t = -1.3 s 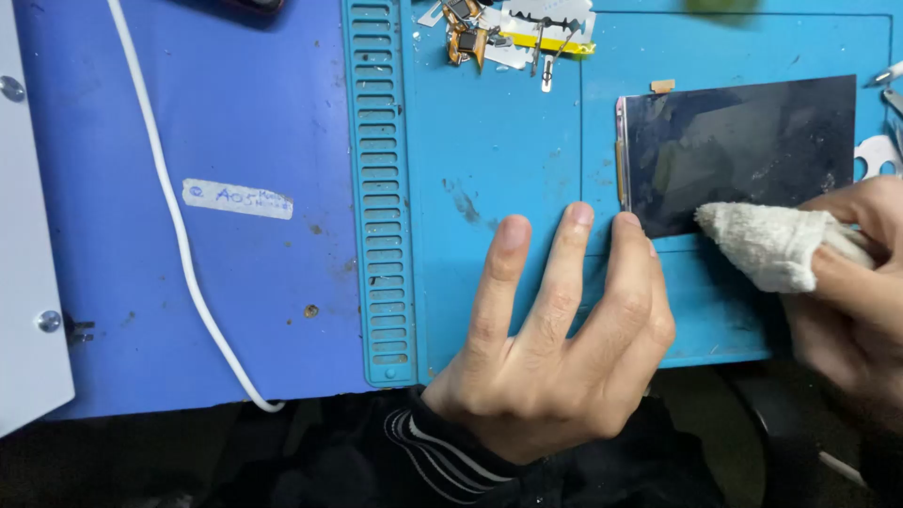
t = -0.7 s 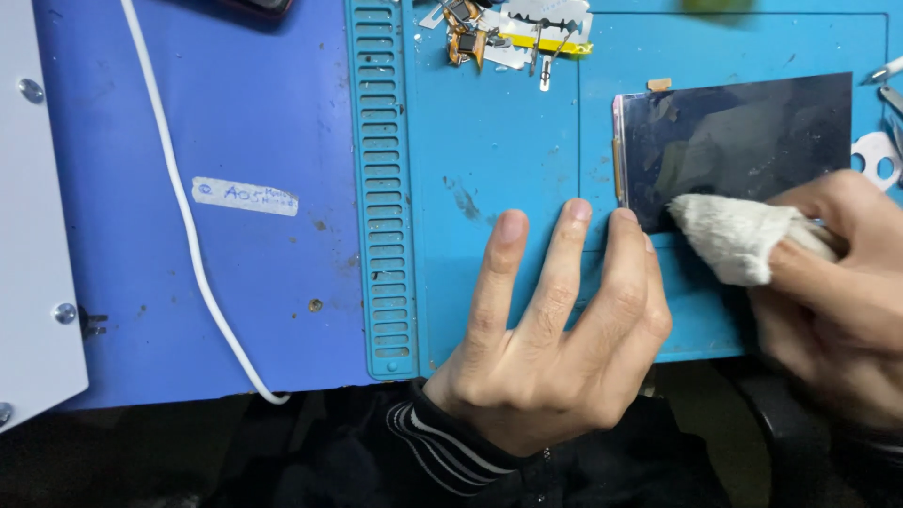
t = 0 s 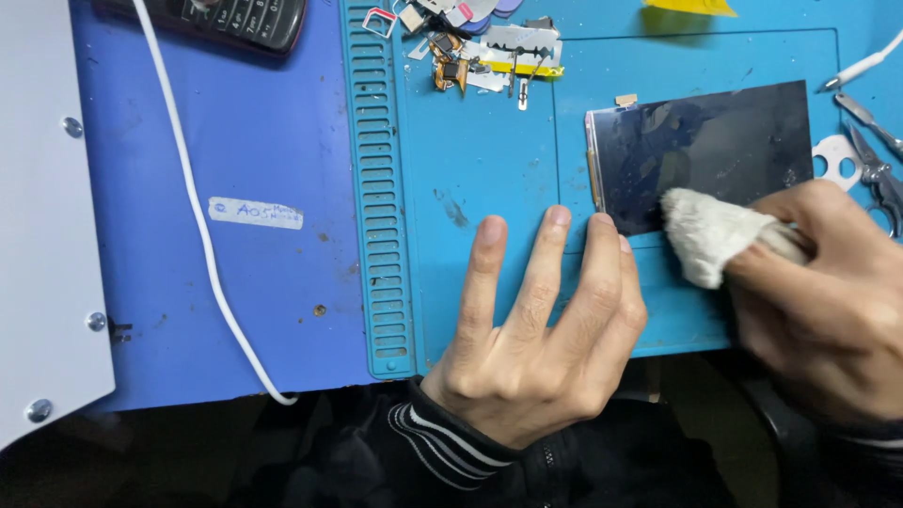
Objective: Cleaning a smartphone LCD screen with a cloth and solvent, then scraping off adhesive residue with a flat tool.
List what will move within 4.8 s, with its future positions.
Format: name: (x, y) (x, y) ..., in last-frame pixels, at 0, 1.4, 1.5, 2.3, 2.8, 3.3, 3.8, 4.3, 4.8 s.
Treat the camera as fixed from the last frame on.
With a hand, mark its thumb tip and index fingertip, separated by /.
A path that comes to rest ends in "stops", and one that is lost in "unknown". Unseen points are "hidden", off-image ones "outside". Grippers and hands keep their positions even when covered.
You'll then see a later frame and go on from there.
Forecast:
white cleaning cloth: (717, 236) outside outside outside hidden hidden hidden hidden hidden
flat metal scraper: (869, 124) (869, 124) (869, 124) (849, 151) (833, 172) (766, 194) (760, 191) (753, 193) (741, 198)
left hand: (607, 258)/(614, 246) (620, 268)/(669, 235) (621, 271)/(672, 239) (617, 265)/(638, 244) (601, 252)/(611, 227) (590, 223)/(602, 213) (587, 219)/(599, 209) (593, 221)/(601, 209) (595, 224)/(603, 209)

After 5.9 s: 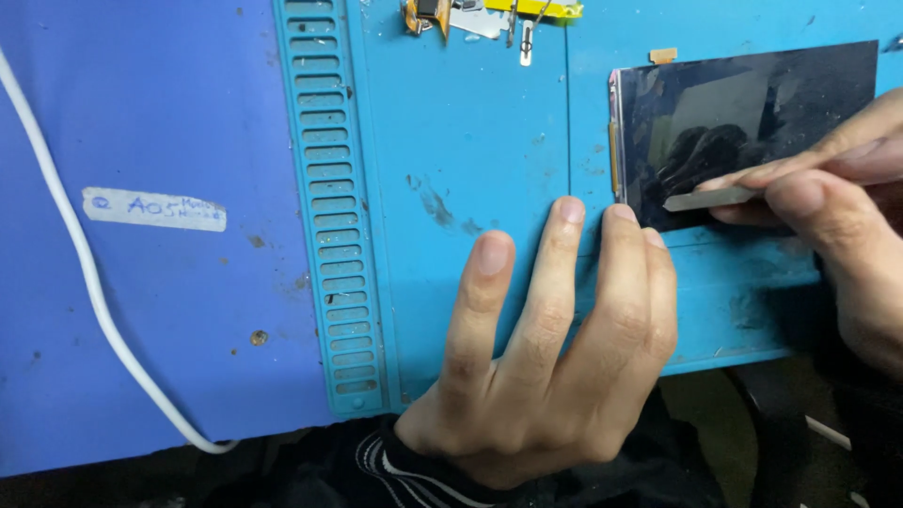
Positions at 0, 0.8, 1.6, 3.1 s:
flat metal scraper: (769, 190) (776, 188) (781, 190) (789, 199)
right hand: (809, 168)/(777, 175) (804, 170)/(768, 184) (806, 167)/(781, 174) (790, 187)/(734, 204)

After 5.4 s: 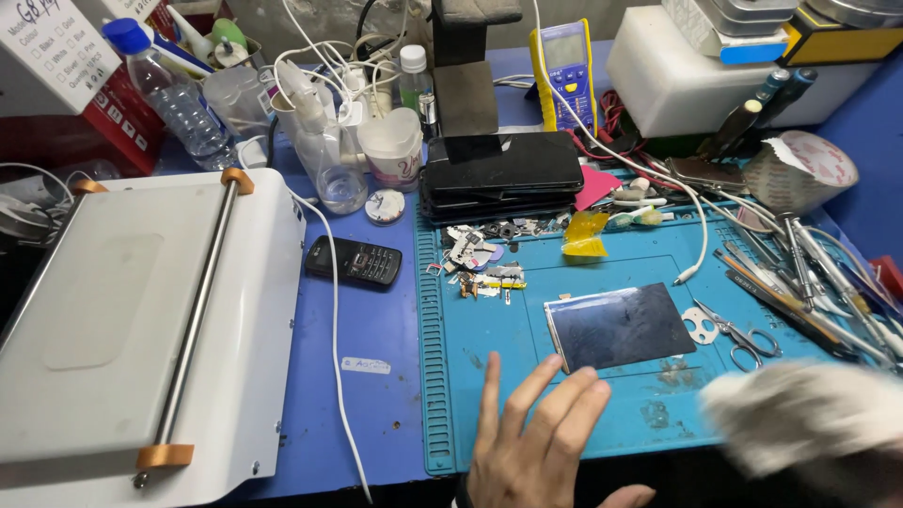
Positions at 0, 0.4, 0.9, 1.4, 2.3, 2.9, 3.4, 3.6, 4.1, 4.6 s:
white cleaning cloth: (804, 416) (566, 492) (416, 461) (428, 487) (344, 500) (389, 484) (397, 453) (392, 466) (521, 447) (677, 443)
clear spray bottle: (327, 152) (327, 152) (327, 152) (313, 154) outside (360, 180) (321, 173) (328, 179) stops
left hand: (655, 489)/(607, 391) (528, 444)/(527, 420) (421, 419)/(427, 441) (433, 439)/(434, 459) (298, 441)/(317, 499) (389, 421)/(374, 463) (396, 406)/(406, 407) (393, 415)/(412, 415) (515, 415)/(507, 412) (635, 454)/(627, 413)
right hand: (809, 478)/(803, 461) (643, 504)/(609, 473) (463, 263)/(447, 203) (292, 108)/(287, 80) outside (346, 132)/(351, 104) (297, 148)/(309, 106) (344, 296)/(340, 292) (537, 480)/(518, 459) (743, 430)/(676, 418)

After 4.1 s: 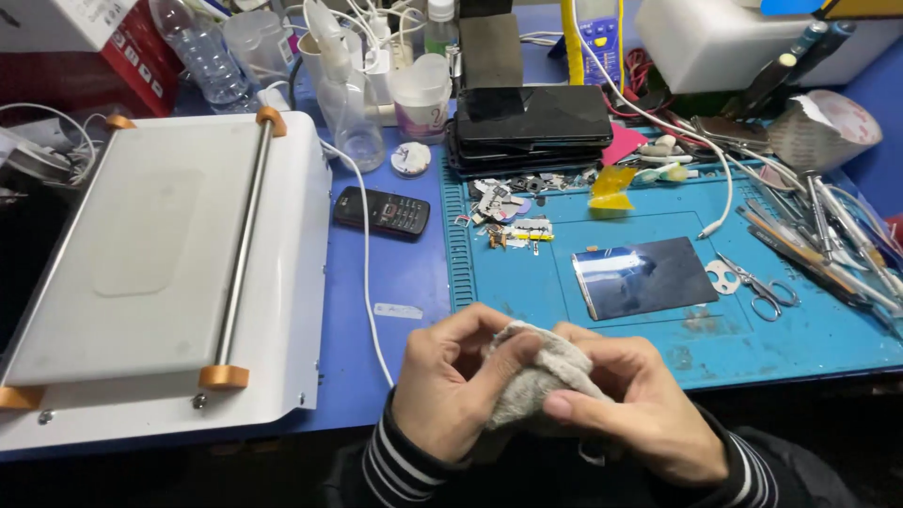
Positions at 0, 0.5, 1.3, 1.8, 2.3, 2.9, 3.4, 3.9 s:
white cleaning cloth: (539, 378) (685, 381) (665, 313) (643, 336) (667, 323) (651, 332) (654, 325) (674, 329)
left hand: (536, 348)/(527, 347) (646, 388)/(639, 354) (645, 388)/(595, 315) (592, 341)/(595, 339) (589, 337)/(594, 343) (598, 343)/(597, 352) stops
right hand: (552, 409)/(534, 391) (748, 372)/(683, 362) (687, 329)/(647, 313) (662, 356)/(628, 337) (673, 347)/(638, 330) (674, 348)/(638, 336) (675, 341)/(638, 331) (679, 349)/(661, 347)

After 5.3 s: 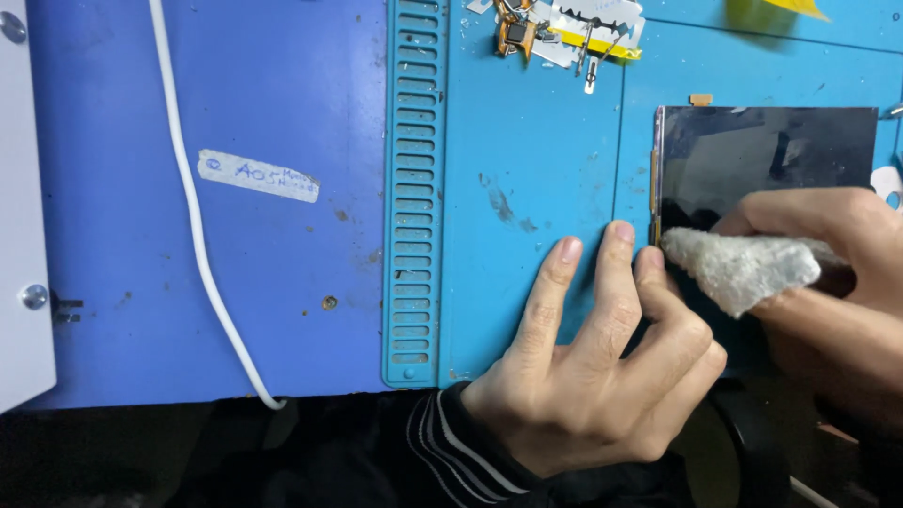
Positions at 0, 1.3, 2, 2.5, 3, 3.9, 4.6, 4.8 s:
white cleaning cloth: (741, 268) (739, 265) (775, 264) (779, 271) (745, 271) (773, 273) (762, 270) (736, 266)
left hand: (667, 275)/(658, 292) (662, 279)/(658, 299) (656, 272)/(652, 304) (657, 270)/(656, 304) (655, 258)/(657, 298) (656, 264)/(661, 307) (651, 266)/(657, 308) (658, 271)/(661, 306)
right hand: (729, 290)/(710, 279) (726, 275)/(732, 233) (752, 293)/(724, 274) (749, 289)/(729, 281) (755, 301)/(724, 275) (750, 302)/(725, 283) (728, 277)/(727, 288) (736, 292)/(720, 295)

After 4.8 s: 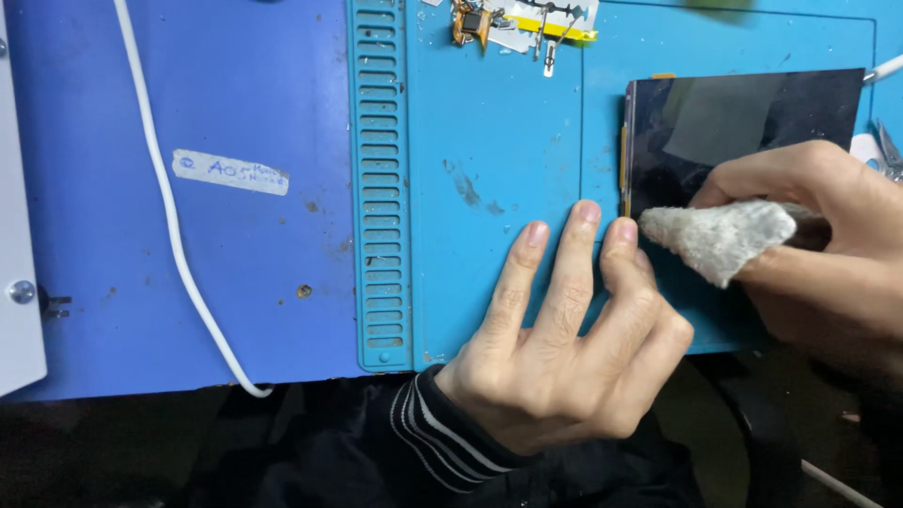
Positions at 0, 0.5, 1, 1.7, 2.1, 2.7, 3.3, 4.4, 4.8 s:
white cleaning cloth: (720, 238) (718, 245) (714, 247) (723, 242) (744, 249) (721, 238) (832, 217) outside outside
black smartphone LCD screen: (741, 141) (746, 141) (740, 145) (741, 143) (745, 146) (734, 146) (734, 146) (808, 137) (805, 131)
left hand: (628, 242)/(630, 275) (638, 254)/(631, 275) (635, 256)/(628, 276) (625, 248)/(624, 281) (628, 249)/(625, 280) (620, 245)/(622, 280) (634, 251)/(635, 282) (860, 166)/outside outside
right hand: (719, 264)/(706, 269) (715, 262)/(705, 247) (720, 270)/(699, 259) (719, 275)/(711, 242) (723, 268)/(709, 254) (712, 260)/(699, 243) (801, 234)/(770, 211) outside outside

